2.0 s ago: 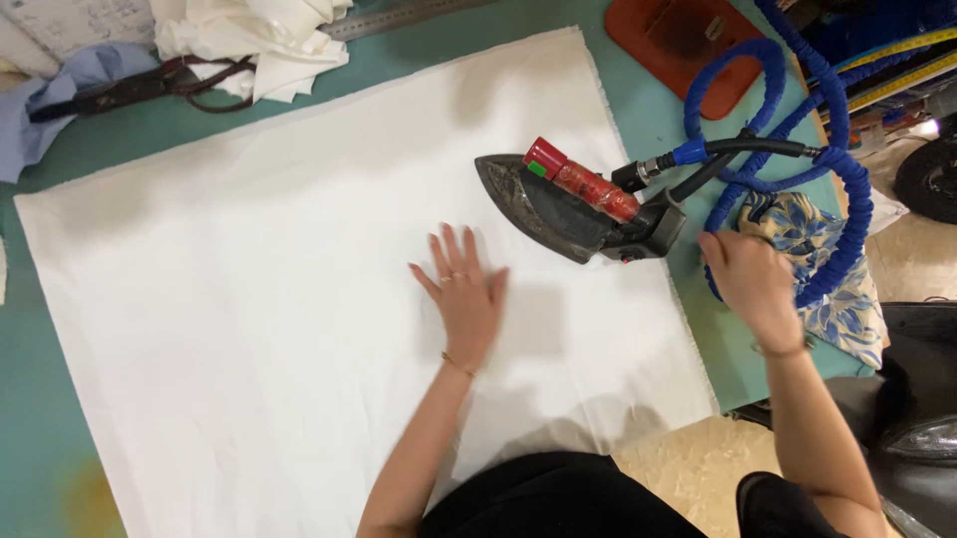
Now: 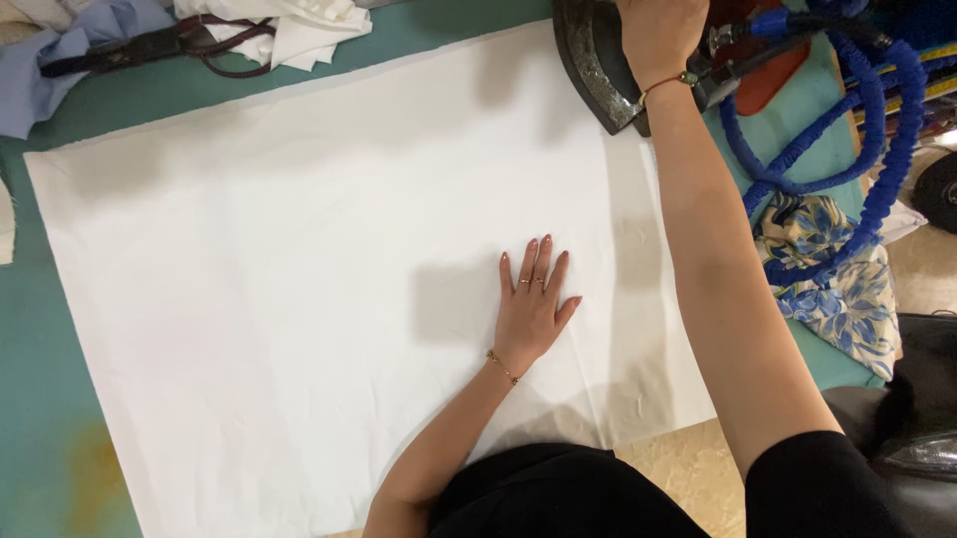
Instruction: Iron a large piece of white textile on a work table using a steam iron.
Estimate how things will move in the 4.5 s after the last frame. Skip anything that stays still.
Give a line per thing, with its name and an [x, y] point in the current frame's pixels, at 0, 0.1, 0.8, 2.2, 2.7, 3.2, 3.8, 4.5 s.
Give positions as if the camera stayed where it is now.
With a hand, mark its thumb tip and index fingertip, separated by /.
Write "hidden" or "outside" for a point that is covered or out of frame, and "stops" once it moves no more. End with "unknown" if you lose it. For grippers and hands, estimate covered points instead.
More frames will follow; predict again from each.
black steam iron with red handle and blue hose: hidden [627, 63] [607, 167] hidden hidden [587, 103] [636, 258] [619, 194]
left hand: [578, 298]/[561, 254] [578, 297]/[561, 254] [573, 296]/[557, 254] [584, 304]/[582, 254] [584, 309]/[589, 259] [593, 341]/[603, 292] [601, 420]/[614, 367] [545, 339]/[515, 293]

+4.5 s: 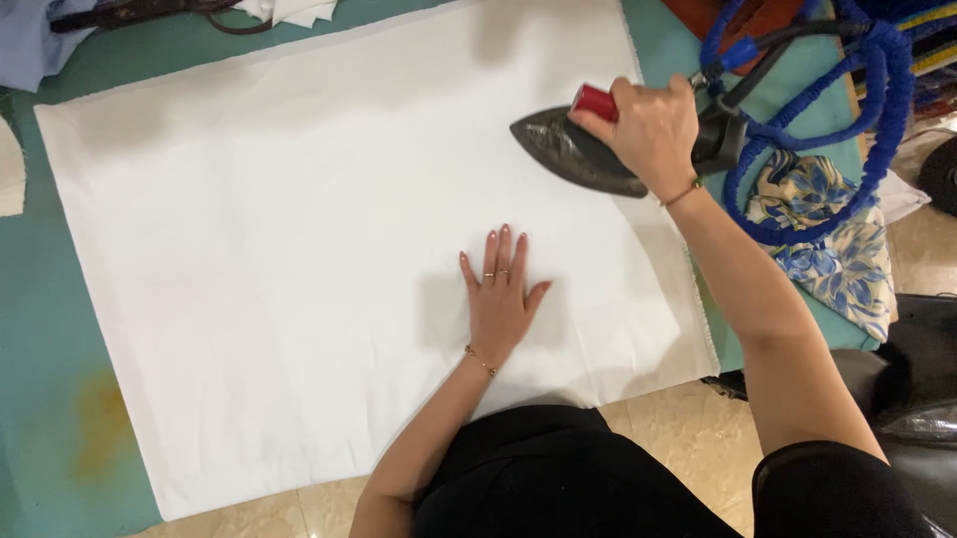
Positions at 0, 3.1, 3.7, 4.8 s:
black steam iron with red handle and blue hose: [625, 142] hidden [596, 46] outside
left hand: [549, 282]/[521, 237] [454, 165]/[423, 126] stops

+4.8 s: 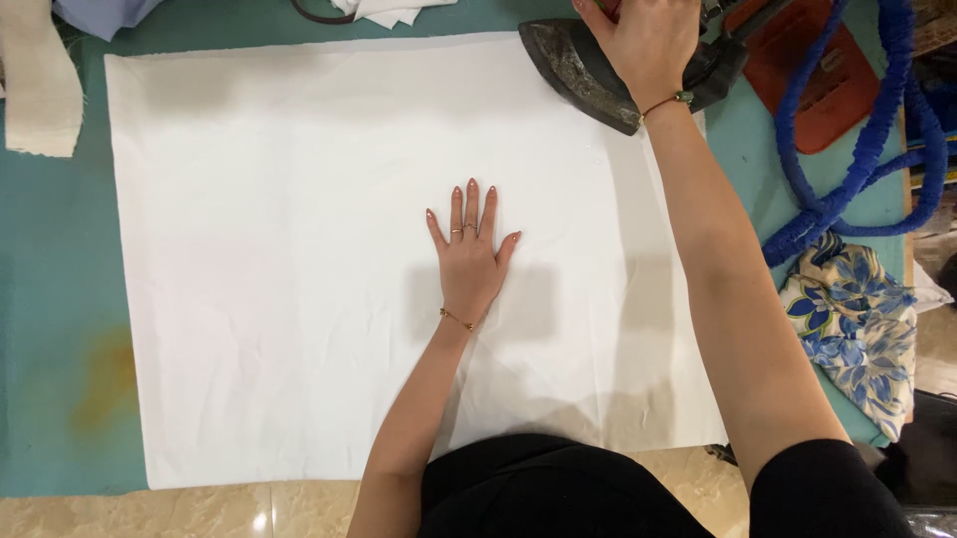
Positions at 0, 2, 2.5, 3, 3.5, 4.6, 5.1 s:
black steam iron with red handle and blue hose: [625, 63] hidden [626, 275] [616, 276] [590, 284] [533, 310] [448, 231]
left hand: [518, 231]/[491, 189] [612, 340]/[620, 291] [580, 419]/[590, 369] [488, 373]/[456, 330] [116, 525]/[48, 532] [172, 372]/[124, 334] [172, 223]/[151, 180]

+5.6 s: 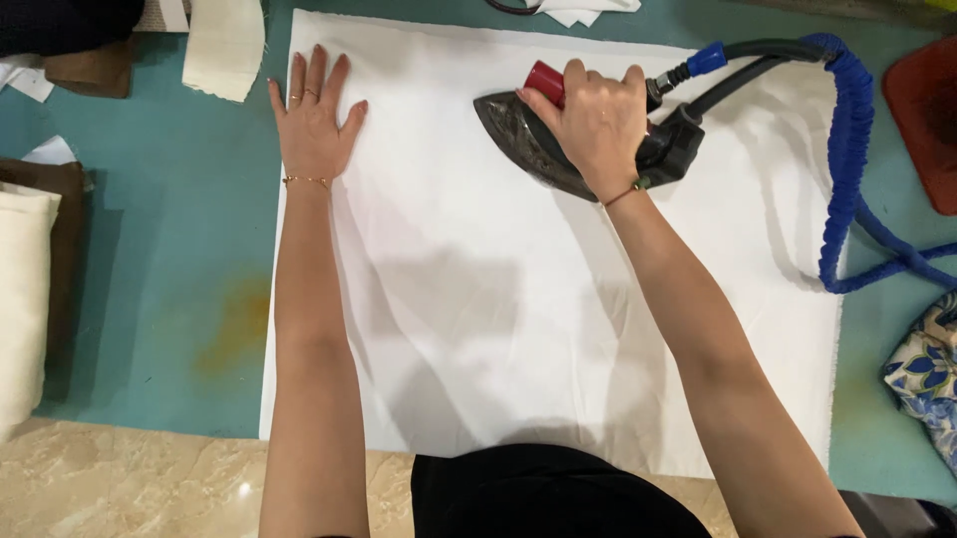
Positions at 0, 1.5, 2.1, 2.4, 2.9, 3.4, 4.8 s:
black steam iron with red handle and blue hose: [583, 134] [577, 100] [576, 165] [579, 198] [583, 185] [593, 186] [599, 186]
left hand: [365, 106]/[344, 62] [509, 284]/[485, 241] [510, 285]/[485, 244] [509, 287]/[484, 246] [587, 413]/[573, 365] [562, 386]/[532, 347] [515, 383]/[493, 337]
right hand: [516, 98]/[578, 109] [517, 38]/[569, 50] [512, 125]/[568, 128] [513, 156]/[570, 162] [520, 139]/[575, 151] [527, 140]/[585, 153] [540, 128]/[596, 148]

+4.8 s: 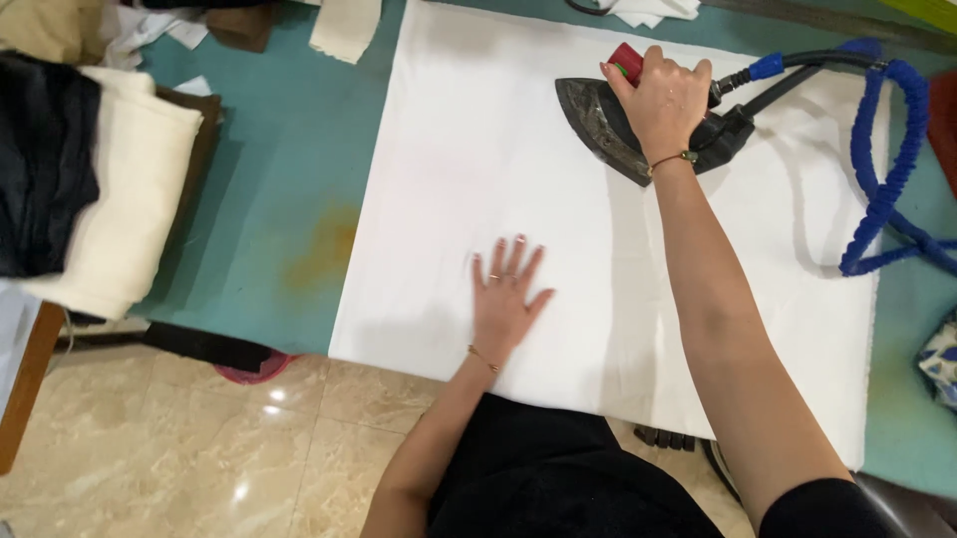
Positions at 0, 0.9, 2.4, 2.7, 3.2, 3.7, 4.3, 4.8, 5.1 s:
black steam iron with red handle and blue hose: [649, 120] [655, 115] [653, 111] [625, 187] [587, 223] [565, 144] [575, 84] stops
left hand: [555, 290]/[541, 248] [502, 189]/[485, 149] [477, 85]/[459, 49] [473, 83]/[457, 47] [474, 84]/[457, 48] [462, 89]/[452, 52] [399, 180]/[375, 146] stops
right hand: [604, 66]/[649, 86] [619, 57]/[662, 78] [608, 73]/[650, 77] [574, 185]/[611, 170] [533, 236]/[574, 223] [507, 127]/[560, 127] [524, 39]/[573, 43] [525, 39]/[565, 43] [523, 50]/[562, 53]

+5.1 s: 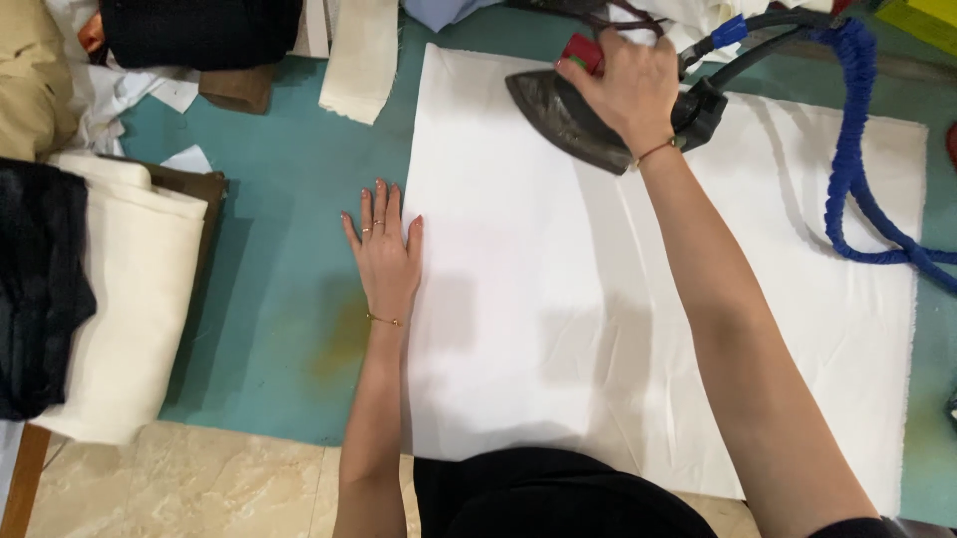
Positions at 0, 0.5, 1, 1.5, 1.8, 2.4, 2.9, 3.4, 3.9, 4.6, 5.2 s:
black steam iron with red handle and blue hose: [613, 108] [600, 236] [532, 243] [508, 185] [506, 153] [494, 76] [483, 47] [483, 35] [479, 103] [470, 71] [479, 50]
left hand: [417, 217]/[392, 188] [414, 221]/[388, 194] [387, 219]/[371, 192] [499, 321]/[467, 286] [495, 293]/[463, 254] [470, 196]/[434, 162] stops
right hand: [559, 69]/[602, 70] [554, 272]/[594, 236] [471, 258]/[523, 234] [444, 178]/[498, 162] [440, 136]/[498, 131] [429, 37]/[483, 39] [420, 3]/[470, 6] outside [416, 74]/[470, 70] [410, 21]/[461, 28] outside

